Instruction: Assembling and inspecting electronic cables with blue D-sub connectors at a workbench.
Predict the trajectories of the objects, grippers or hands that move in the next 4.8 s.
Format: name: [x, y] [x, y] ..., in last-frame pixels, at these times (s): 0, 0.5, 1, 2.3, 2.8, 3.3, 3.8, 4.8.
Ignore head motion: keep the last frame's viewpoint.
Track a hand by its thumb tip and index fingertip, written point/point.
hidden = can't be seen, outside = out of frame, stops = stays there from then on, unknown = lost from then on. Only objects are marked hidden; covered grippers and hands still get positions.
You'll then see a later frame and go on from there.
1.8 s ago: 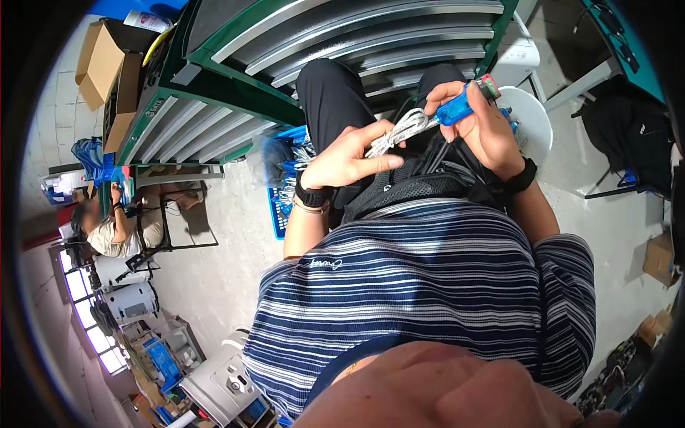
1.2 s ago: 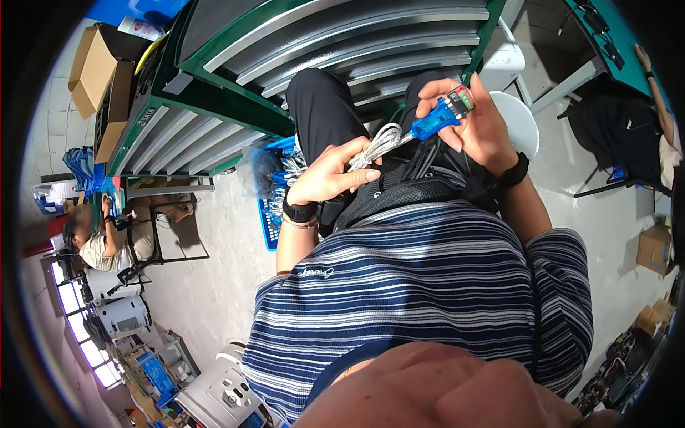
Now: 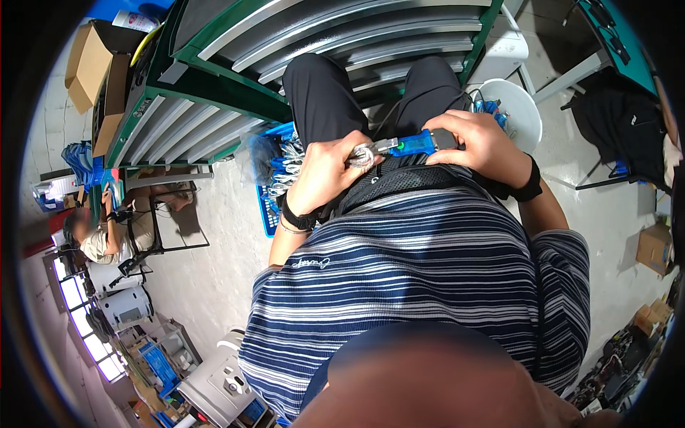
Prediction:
coiled silver cable with blue D-sub connector: [387, 148] [388, 168] [375, 167] [360, 148] [364, 152] [364, 151] [367, 150] [371, 141]
left hand: [377, 161]/[367, 147] [366, 180]/[368, 170] [351, 184]/[355, 171] [344, 164]/[340, 155] [349, 164]/[343, 155] [349, 165]/[344, 154] [354, 165]/[345, 153] [355, 153]/[355, 148]
right hand: [433, 164]/[427, 128] [441, 174]/[435, 138] [430, 172]/[423, 133] [431, 143]/[420, 106] [419, 157]/[411, 118] [418, 157]/[412, 116] [419, 157]/[410, 117] [419, 149]/[406, 88]

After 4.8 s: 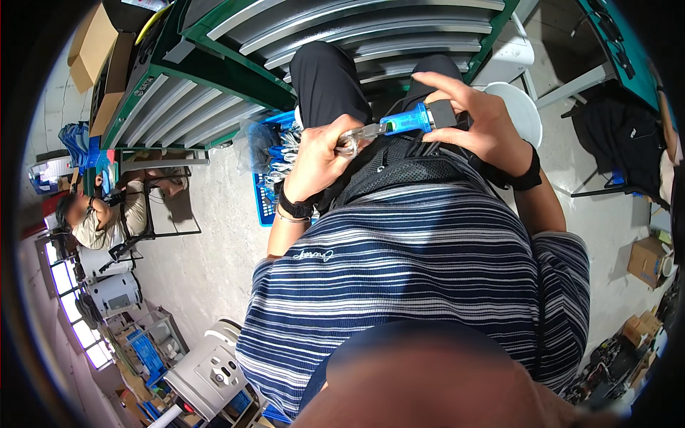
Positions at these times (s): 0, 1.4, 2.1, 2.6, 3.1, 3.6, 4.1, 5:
coiled silver cable with blue D-sub connector: [379, 129] [406, 108] [346, 78] [207, 151] [276, 191] hidden hidden hidden
left hand: [361, 141]/[361, 136] [368, 137]/[359, 113] [316, 112]/[346, 108] [217, 153]/[209, 145] [287, 187]/[281, 193] [310, 185]/[309, 191] [274, 203]/[263, 210] [153, 126]/[156, 131]
right hand: [427, 140]/[419, 80] [500, 99]/[449, 104] [466, 117]/[421, 104] [469, 89]/[450, 79] [500, 43]/[492, 44] [522, 125]/[520, 130] [496, 163]/[494, 168] [608, 100]/[614, 118]

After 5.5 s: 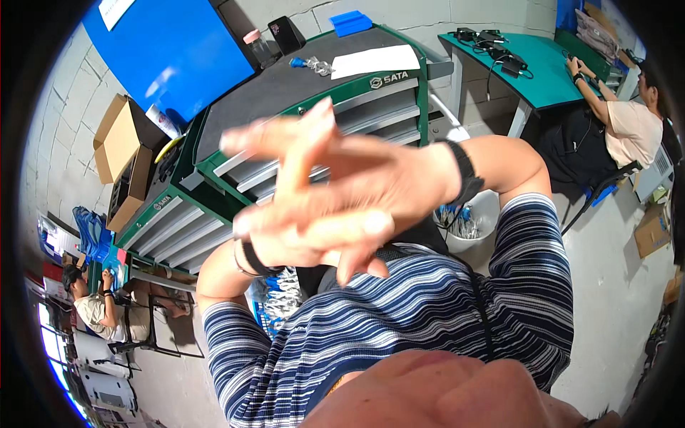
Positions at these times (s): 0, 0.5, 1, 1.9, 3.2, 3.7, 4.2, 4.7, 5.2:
left hand: [374, 264]/[382, 215] [339, 190]/[367, 198] [307, 90]/[329, 82] [380, 169]/[416, 177] unknown
right hand: [343, 278]/[255, 228] [346, 202]/[322, 206] [318, 83]/[297, 93] [390, 164]/[339, 202] [440, 239]/[447, 238] [436, 236]/[444, 239] [426, 232]/[430, 240] [425, 237]/[428, 241] [455, 209]/[452, 214]

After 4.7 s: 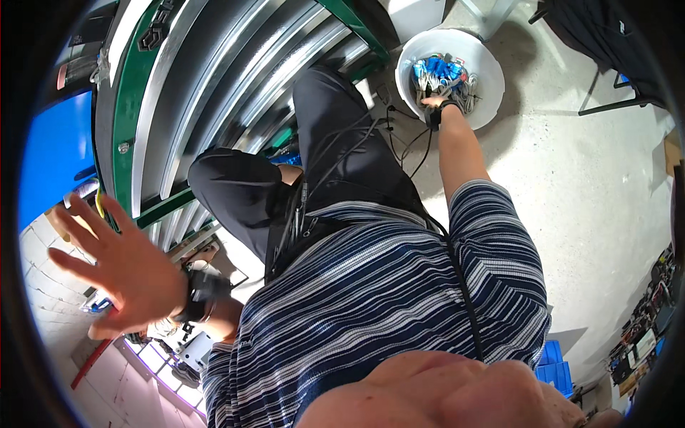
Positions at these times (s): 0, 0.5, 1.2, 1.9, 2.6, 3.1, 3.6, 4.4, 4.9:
coiled silver cable with blue D-sub connector and red terminal board: hidden [446, 77] [239, 165] [220, 176] [248, 115] [246, 149] [283, 168] [308, 161] [292, 164]
left hand: [103, 336]/[59, 248] [244, 207]/[205, 154] [237, 192]/[226, 153] [184, 173]/[192, 160] [205, 124]/[225, 104] [224, 176]/[204, 155] [265, 202]/[245, 182] [273, 191]/[252, 177] [279, 193]/[255, 175]
right hand: [420, 98]/[426, 102] [447, 69]/[445, 75] [293, 169]/[277, 159] [418, 82]/[419, 71] [263, 134]/[264, 131] [274, 148]/[280, 142] [318, 159]/[286, 149] [316, 179]/[297, 159] [317, 164]/[291, 148]

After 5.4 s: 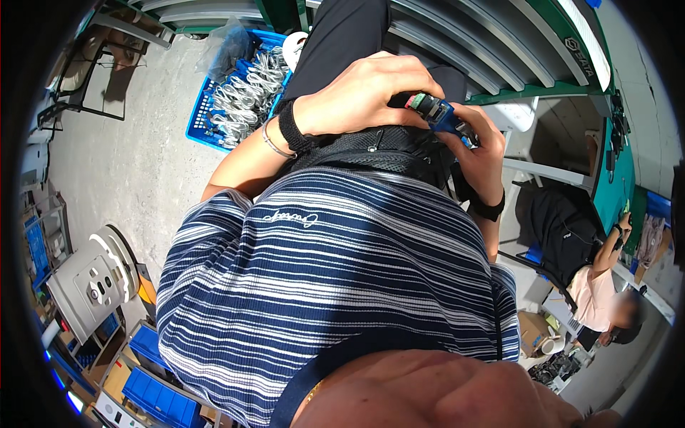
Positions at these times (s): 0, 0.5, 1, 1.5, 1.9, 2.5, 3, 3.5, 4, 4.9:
coiled silver cable with blue D-sub connector and red terminal board: [452, 122] [448, 121] [449, 116] [512, 119] [479, 94] [460, 95] [461, 90] [465, 99] [469, 108] [470, 99]
left hand: [418, 123]/[440, 95] [414, 121]/[434, 95] [420, 119]/[441, 91] [432, 161]/[475, 109] [417, 100]/[430, 77] [429, 115]/[422, 103] [418, 104]/[417, 83] [424, 104]/[432, 88] [434, 127]/[440, 112] [437, 112]/[427, 106]
right hand: [437, 133]/[447, 105] [434, 131]/[443, 105] [436, 126]/[446, 102] [570, 135]/[553, 92] [528, 104]/[505, 71] [492, 94]/[466, 74] [500, 93]/[477, 77] [475, 86]/[447, 85] [487, 91]/[458, 98] [448, 91]/[443, 86]

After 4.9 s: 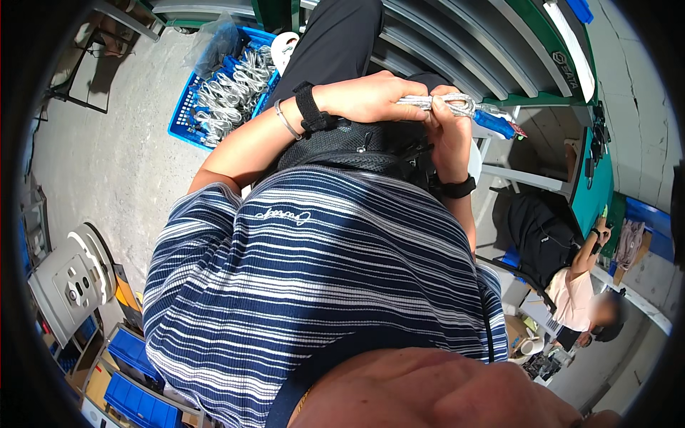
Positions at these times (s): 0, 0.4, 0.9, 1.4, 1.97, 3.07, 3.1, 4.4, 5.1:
coiled silver cable with blue D-sub connector and red terminal board: [458, 107] [454, 108] [453, 106] [447, 102] [444, 100] [442, 94] [442, 94] [447, 110] [458, 62]
left hand: [426, 118]/[415, 111] [421, 123]/[414, 111] [428, 109]/[416, 103] [420, 123]/[413, 100] [415, 130]/[433, 85] [415, 111]/[434, 80] [415, 111]/[435, 79] [407, 121]/[419, 107] [483, 67]/[482, 52]
right hand: [436, 98]/[432, 93] [467, 94]/[430, 96] [443, 94]/[426, 86] [431, 103]/[420, 88] [433, 102]/[426, 107] [439, 101]/[421, 84] [440, 100]/[421, 84] [441, 102]/[426, 90] [420, 100]/[419, 89]

